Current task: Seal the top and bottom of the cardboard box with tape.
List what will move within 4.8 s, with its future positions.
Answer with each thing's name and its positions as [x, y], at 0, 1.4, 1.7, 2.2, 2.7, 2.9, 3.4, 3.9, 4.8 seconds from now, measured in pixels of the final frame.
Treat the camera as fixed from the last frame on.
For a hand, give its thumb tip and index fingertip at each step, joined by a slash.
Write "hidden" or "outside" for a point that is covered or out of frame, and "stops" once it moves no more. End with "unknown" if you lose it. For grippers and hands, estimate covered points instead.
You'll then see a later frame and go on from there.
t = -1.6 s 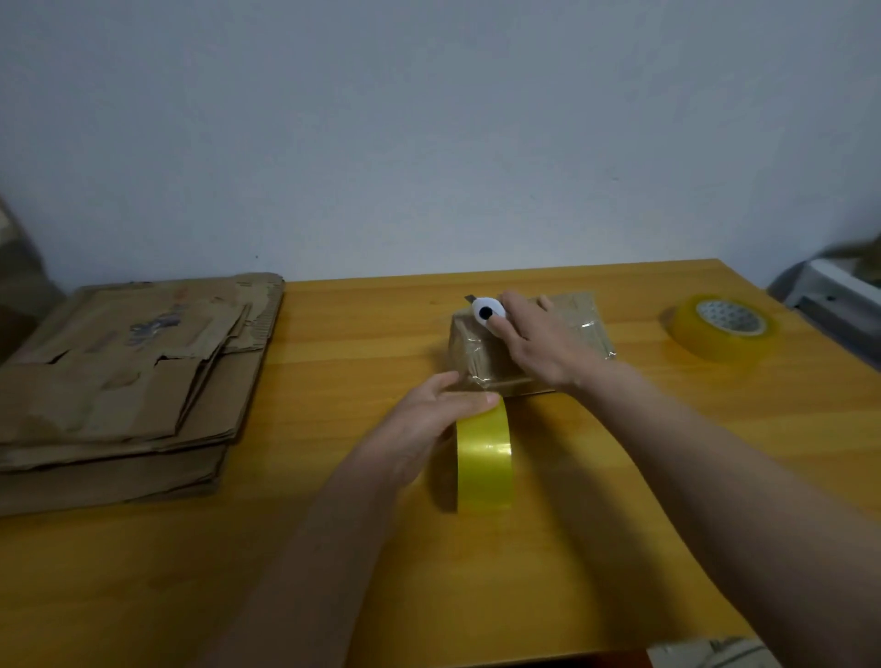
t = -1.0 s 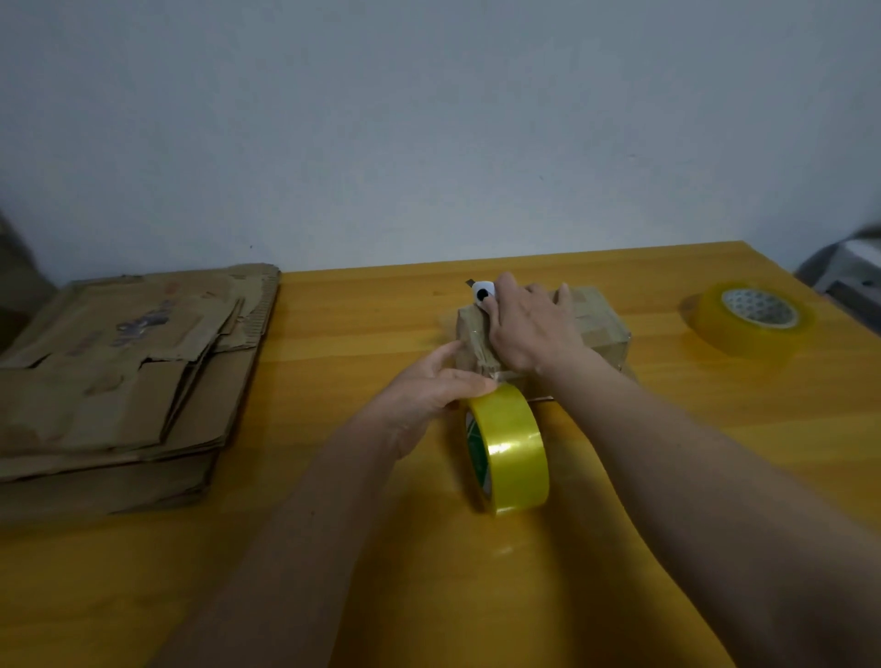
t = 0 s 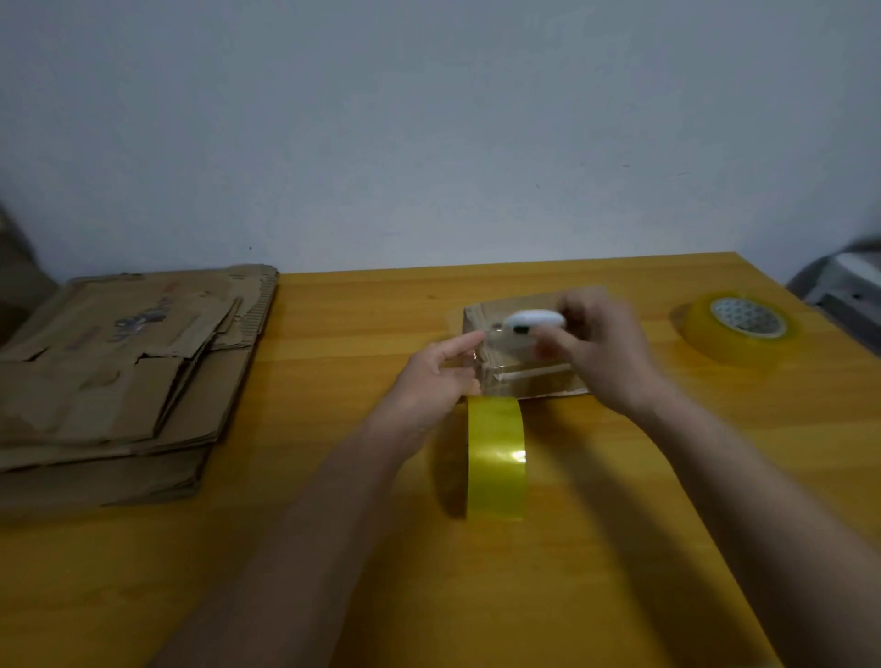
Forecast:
small cardboard box with white label strips: [530, 346] [560, 344] stops
yellow tape roll with green core: [496, 457] [489, 460] [493, 460] [497, 468] [514, 474] [514, 477] [517, 481] [518, 481] [701, 441]
small white box cutter: [533, 324] [563, 441] stops
left hand: [475, 390]/[488, 334] [504, 390]/[483, 307] [498, 395]/[478, 308] [491, 404]/[451, 311] [511, 444]/[447, 339] [514, 442]/[450, 340] [514, 432]/[476, 395] [507, 414]/[499, 413] [509, 310]/[503, 300]
right hand: [529, 323]/[531, 329] [500, 364]/[479, 332] [493, 360]/[474, 326] [514, 355]/[513, 357] [507, 397]/[506, 410] [509, 408]/[502, 411] [512, 393]/[503, 408] [513, 394]/[509, 412] [648, 460]/[682, 455]

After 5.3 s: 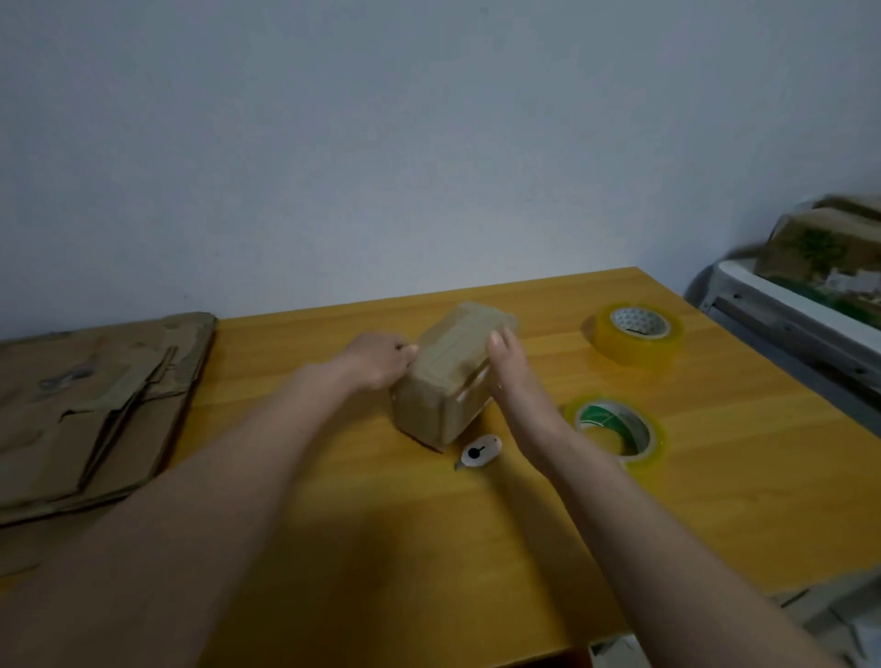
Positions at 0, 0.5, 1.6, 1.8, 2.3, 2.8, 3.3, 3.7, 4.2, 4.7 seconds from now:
small cardboard box with white label strips: [452, 375] [366, 393] [355, 393] [354, 387] [343, 386] [309, 400] [324, 417] [304, 439] [325, 437] [432, 306]
left hand: [414, 343]/[409, 358] [378, 404]/[365, 363] [350, 375]/[363, 394] [344, 384]/[358, 386] [346, 365]/[335, 361] [316, 385]/[294, 352] [304, 403]/[283, 366] [352, 441]/[322, 384] [305, 428]/[308, 362] [395, 329]/[382, 262]
right hand: [473, 326]/[485, 321] [395, 396]/[386, 370] [384, 361]/[360, 363] [370, 389]/[370, 362] [367, 452]/[391, 354] [402, 426]/[409, 407] [365, 421]/[373, 420] [330, 431]/[351, 461] [320, 434]/[363, 372] [486, 324]/[472, 306]

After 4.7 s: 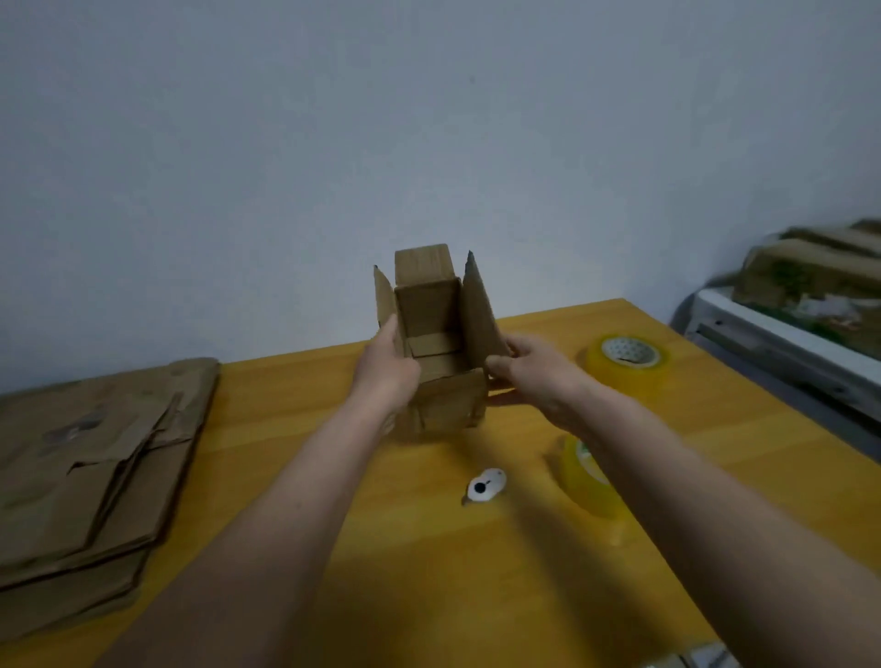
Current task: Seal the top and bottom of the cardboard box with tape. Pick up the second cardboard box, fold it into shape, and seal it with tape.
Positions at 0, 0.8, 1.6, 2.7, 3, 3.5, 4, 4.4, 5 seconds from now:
small cardboard box with white label strips: [438, 347] [638, 287] [630, 289] stops
cardboard box with purple logo: [62, 461] [62, 461] [62, 461] [80, 465] [71, 465] [59, 465] [357, 367] [381, 436] [365, 452]
left hand: [401, 369]/[387, 306] [630, 291]/[615, 277] [468, 383]/[465, 375] [78, 565]/[55, 512] [88, 560]/[62, 499] [5, 479]/[24, 494] [290, 414]/[296, 425] [347, 363]/[382, 404] [300, 418]/[312, 428]
right hand: [487, 361]/[473, 344] [677, 305]/[670, 297] [567, 350]/[540, 337] [132, 541]/[125, 511] [92, 547]/[88, 473] [119, 509]/[149, 456] [289, 354]/[321, 368] [332, 398]/[318, 431] [373, 423]/[354, 435]

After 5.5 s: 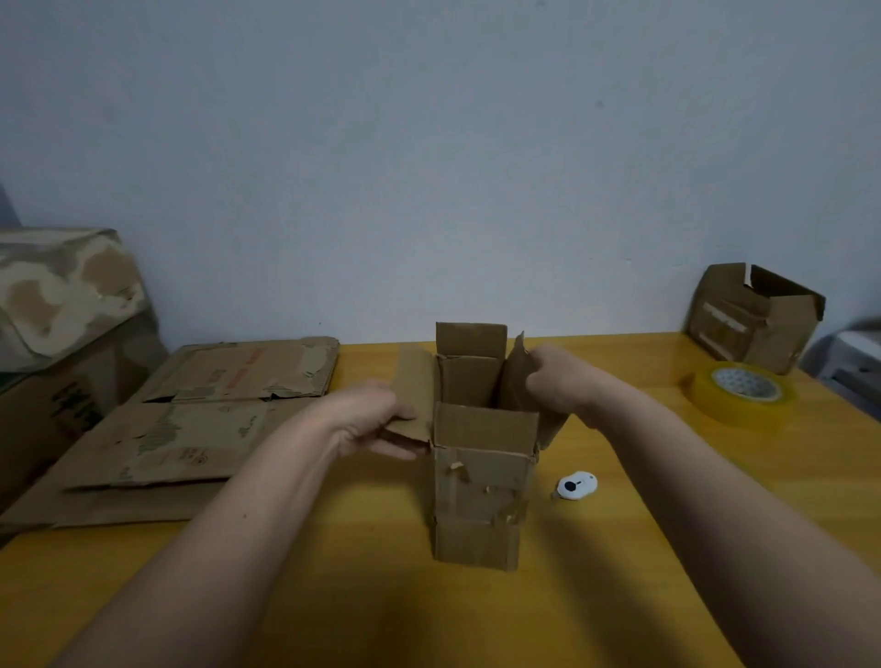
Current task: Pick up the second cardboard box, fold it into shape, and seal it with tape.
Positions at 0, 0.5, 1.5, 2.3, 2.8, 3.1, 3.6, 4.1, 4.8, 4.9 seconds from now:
cardboard box with purple logo: [478, 443] [463, 432] [486, 446] [477, 467] [481, 467] [483, 471] [479, 465] [484, 464] [492, 465] [491, 468]
left hand: [413, 417]/[418, 415] [408, 372]/[418, 419] [447, 437]/[460, 456] [445, 394]/[455, 396] [428, 415]/[443, 382] [458, 507]/[463, 459] [478, 468]/[451, 403] [504, 463]/[456, 390] [518, 479]/[483, 416] [525, 488]/[490, 417]
right hand: [534, 382]/[518, 387] [509, 420]/[485, 356] [517, 419]/[494, 356] [518, 409]/[498, 397] [520, 422]/[501, 393] [528, 443]/[493, 423] [483, 448]/[495, 365] [470, 429]/[482, 396] [494, 405]/[487, 403] [488, 437]/[480, 414]

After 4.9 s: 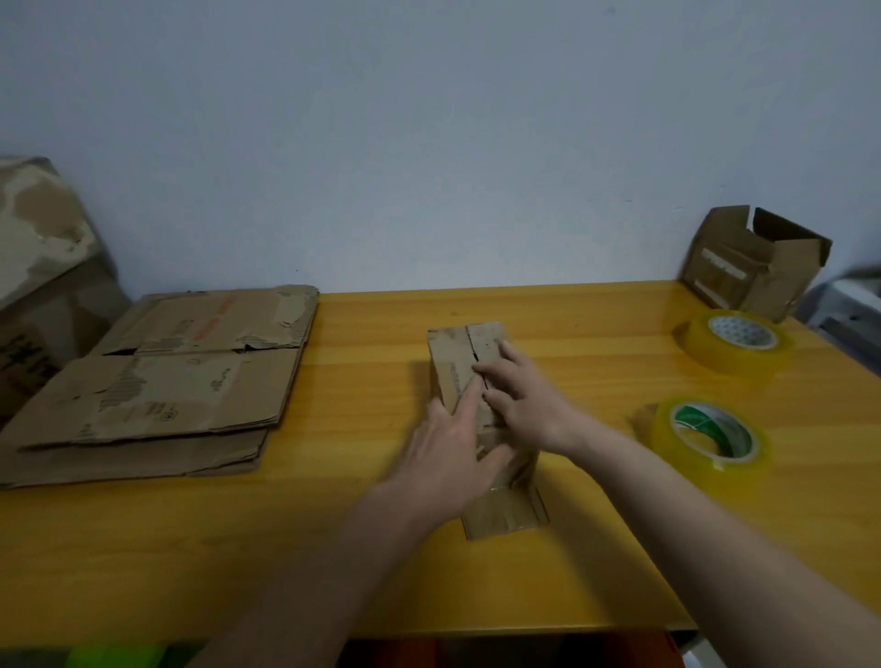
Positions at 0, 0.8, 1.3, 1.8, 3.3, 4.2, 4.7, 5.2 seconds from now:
cardboard box with purple logo: [482, 420] [490, 442] [511, 417] [519, 417] stops
yellow tape roll with green core: [708, 441] [708, 441] [708, 441] [707, 439] [581, 360] [557, 325] [523, 333] [515, 337]
left hand: [518, 440]/[481, 367] [529, 448]/[505, 375] [580, 404]/[541, 348] [590, 400]/[556, 353] [517, 353]/[518, 352] [467, 338]/[476, 345] [410, 374]/[418, 374] [442, 375]/[443, 397]
right hand: [479, 389]/[470, 365] [555, 377]/[561, 436] [578, 358]/[578, 346] [700, 456]/[683, 439] [580, 395]/[565, 357] [578, 343]/[588, 295] [551, 324]/[556, 312] [542, 323]/[549, 314]

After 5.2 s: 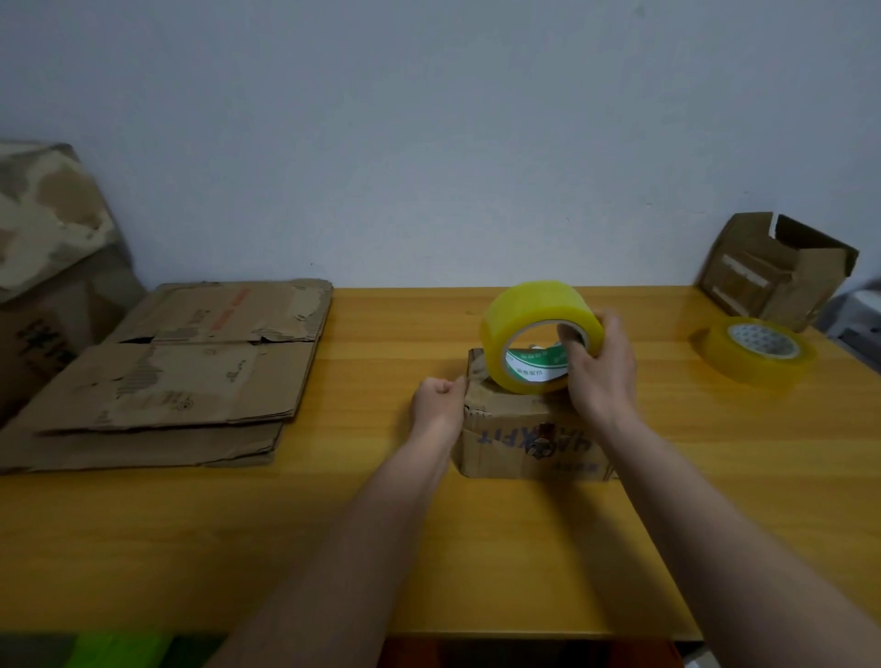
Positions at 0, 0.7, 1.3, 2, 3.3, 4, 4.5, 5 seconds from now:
cardboard box with purple logo: [534, 420] [544, 423] [553, 418] [555, 413] [470, 355] [476, 354] [480, 350] [483, 346]
yellow tape roll with green core: [541, 337] [547, 339] [605, 336] [704, 357] [524, 413] [521, 440] [520, 430] [514, 430]
small white box cutter: [550, 353] [550, 353] [550, 353] [550, 353] [550, 353] [550, 353] [540, 352] [555, 321]
left hand: [459, 374]/[461, 396] [536, 418]/[495, 348] [581, 438]/[525, 327] [581, 430]/[519, 334] [462, 377]/[499, 333] [502, 385]/[499, 332] [502, 389]/[503, 328] [503, 386]/[504, 324]
right hand: [565, 325]/[573, 316] [564, 325]/[575, 319] [606, 333]/[612, 328] [729, 348]/[719, 312] [514, 390]/[501, 407] [526, 393]/[523, 437] [543, 354]/[540, 347] [551, 327]/[550, 319]

